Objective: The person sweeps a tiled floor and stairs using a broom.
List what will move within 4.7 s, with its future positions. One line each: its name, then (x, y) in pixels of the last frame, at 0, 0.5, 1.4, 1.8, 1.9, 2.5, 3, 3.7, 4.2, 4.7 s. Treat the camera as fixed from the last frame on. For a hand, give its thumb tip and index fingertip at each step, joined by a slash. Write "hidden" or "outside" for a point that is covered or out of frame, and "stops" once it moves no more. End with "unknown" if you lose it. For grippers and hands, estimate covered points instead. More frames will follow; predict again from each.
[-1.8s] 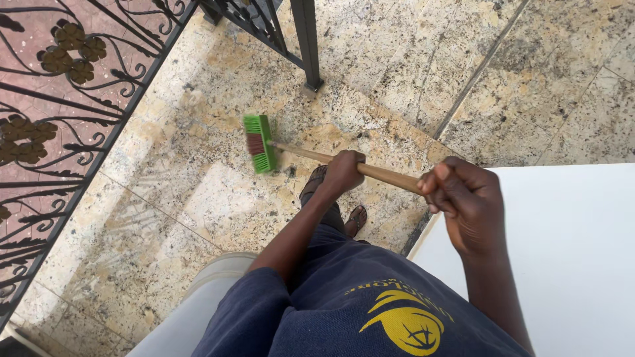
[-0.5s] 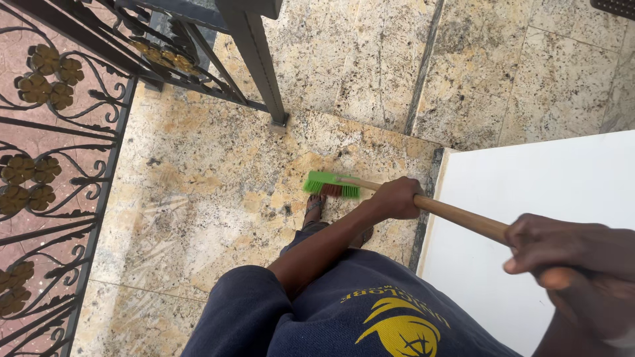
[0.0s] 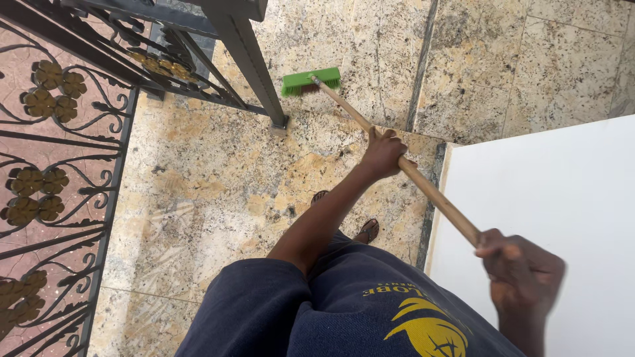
green broom with wooden handle: (361, 121) (416, 210) (457, 191) (448, 171) (437, 152) (419, 151) (392, 89) outside (449, 27) (408, 27)
left hand: (410, 167)/(401, 162) (462, 243)/(458, 239) (509, 239)/(507, 238) (477, 201)/(480, 202) (463, 184)/(466, 185) (455, 197)/(458, 195) (412, 130)/(413, 129) (507, 52)/(493, 49) (466, 80)/(467, 78) (444, 79)/(443, 77)
right hand: (507, 247)/(481, 254) outside/(617, 299) outside/(622, 303) outside/(611, 263) outside/(590, 246) outside/(596, 249) (589, 115)/(542, 138) outside outside (527, 4)/(523, 1)

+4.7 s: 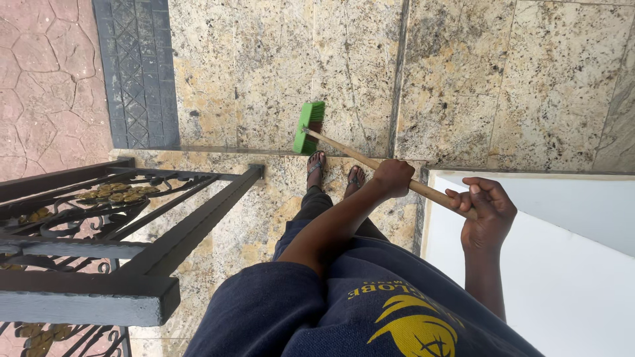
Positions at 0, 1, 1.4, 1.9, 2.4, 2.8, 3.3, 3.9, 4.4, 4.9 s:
green broom with wooden handle: (357, 156) (384, 146) (347, 156) (427, 135) (408, 132) (469, 97) (438, 50) outside outside outside
left hand: (405, 186)/(405, 180) (429, 173)/(430, 167) (398, 188)/(399, 181) (451, 165)/(458, 159) (437, 152)/(437, 147) (514, 116)/(496, 122) (470, 74)/(476, 74) outside outside outside
right hand: (472, 186)/(467, 183) (498, 157)/(490, 164) (501, 182)/(479, 191) (503, 152)/(493, 162) (543, 134)/(531, 142) outside outside/(603, 24) outside outside outside

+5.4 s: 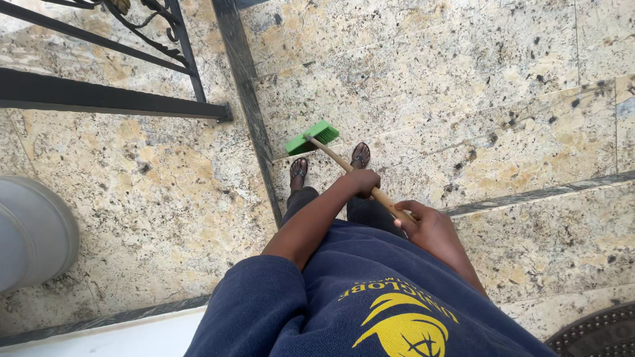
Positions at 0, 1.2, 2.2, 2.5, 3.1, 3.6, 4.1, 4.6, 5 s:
green broom with wooden handle: (342, 163) (286, 143) (278, 175) (271, 154) (280, 137) (311, 162) (314, 143) (339, 164) (317, 111)
left hand: (371, 200)/(375, 195) (329, 189)/(337, 186) (316, 217)/(325, 212) (302, 196)/(308, 192) (315, 195)/(318, 189) (329, 218)/(333, 215) (340, 201)/(344, 192) (350, 219)/(353, 217) (339, 171)/(343, 164)
right hand: (396, 218)/(398, 201) (312, 247)/(310, 251) (318, 255)/(320, 270) (298, 235)/(298, 250) (321, 248)/(321, 261) (328, 258)/(323, 266) (333, 241)/(331, 257) (344, 257)/(343, 270) (345, 200)/(342, 212)

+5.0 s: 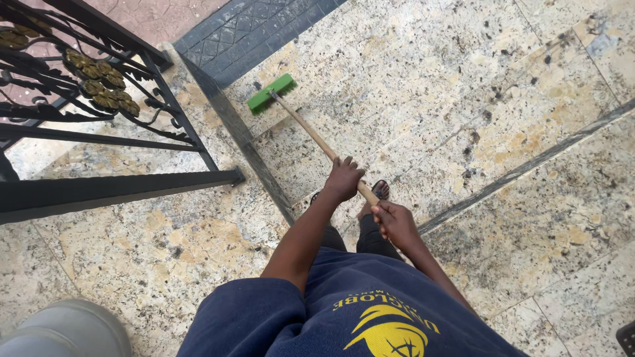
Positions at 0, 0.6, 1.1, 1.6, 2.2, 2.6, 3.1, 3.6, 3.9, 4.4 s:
green broom with wooden handle: (319, 141) (402, 165) (376, 116) (429, 146) (387, 101) (452, 122) (422, 99) (465, 63) (493, 80) (500, 56)
left hand: (357, 189)/(359, 182) (439, 214)/(433, 212) (412, 160)/(408, 160) (450, 191)/(451, 189) (414, 148)/(415, 135) (487, 170)/(482, 172) (433, 149)/(434, 148) (490, 124)/(493, 124) (500, 135)/(505, 136) (503, 107)/(505, 107)
right hand: (374, 210)/(376, 222) (463, 231)/(462, 249) (466, 187)/(460, 197) (494, 205)/(489, 215) (433, 152)/(433, 157) (576, 199)/(565, 210) (466, 172)/(465, 177) (582, 132)/(570, 146) (559, 124)/(553, 143) (578, 89)/(576, 105)

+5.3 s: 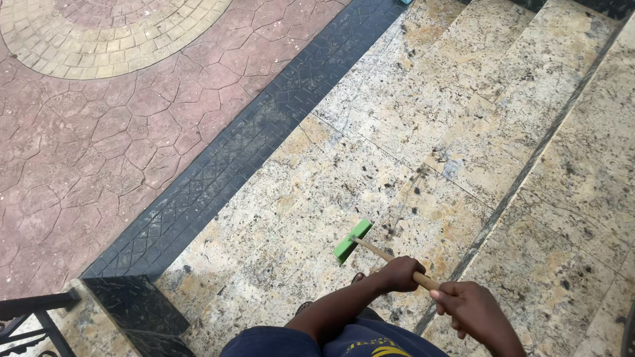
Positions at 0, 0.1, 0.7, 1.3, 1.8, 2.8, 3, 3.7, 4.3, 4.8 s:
green broom with wooden handle: (384, 255) (375, 251) (349, 231) (355, 243) (372, 221) (399, 187) (431, 176) (395, 141) (450, 151) (424, 131)
left hand: (415, 283)/(420, 280) (403, 281)/(407, 280) (398, 265)/(388, 265) (388, 280)/(388, 278) (423, 257)/(422, 258) (451, 219)/(454, 214) (474, 208)/(474, 207) (430, 183)/(429, 181) (485, 189)/(489, 189) (459, 165)/(464, 164)
right hand: (435, 294)/(443, 311) (421, 292)/(426, 310) (427, 292)/(428, 306) (408, 296)/(407, 305) (482, 284)/(476, 292) (519, 217)/(508, 226) (507, 198)/(507, 210) (471, 179)/(462, 180) (532, 165)/(521, 172) (506, 154)/(493, 155)

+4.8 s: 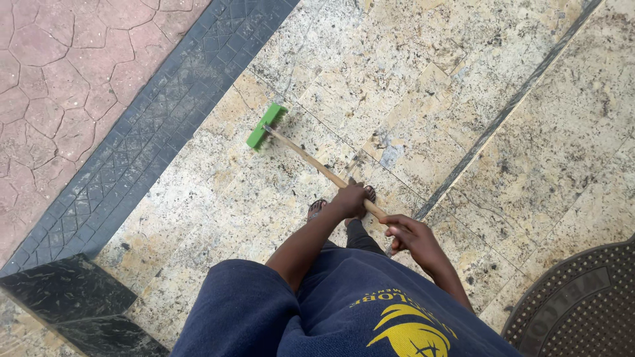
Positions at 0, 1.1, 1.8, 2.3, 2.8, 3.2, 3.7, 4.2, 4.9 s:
green broom with wooden handle: (322, 170) (355, 146) (408, 157) (409, 122) (399, 79) (499, 58) (422, 58) (502, 41) (436, 30)
left hand: (363, 205)/(370, 202) (386, 192)/(388, 179) (429, 194)/(439, 189) (444, 151)/(442, 149) (434, 116)/(434, 111) (538, 98)/(538, 100) (456, 101)/(452, 98) (550, 92)/(549, 93) (469, 76)/(465, 72)
right hand: (393, 229)/(383, 223) (402, 207)/(392, 200) (453, 208)/(444, 206) (473, 146)/(462, 145) (473, 118)/(463, 121) (617, 55)/(595, 73) (497, 90)/(486, 95) outside/(626, 71) (512, 65)/(498, 69)

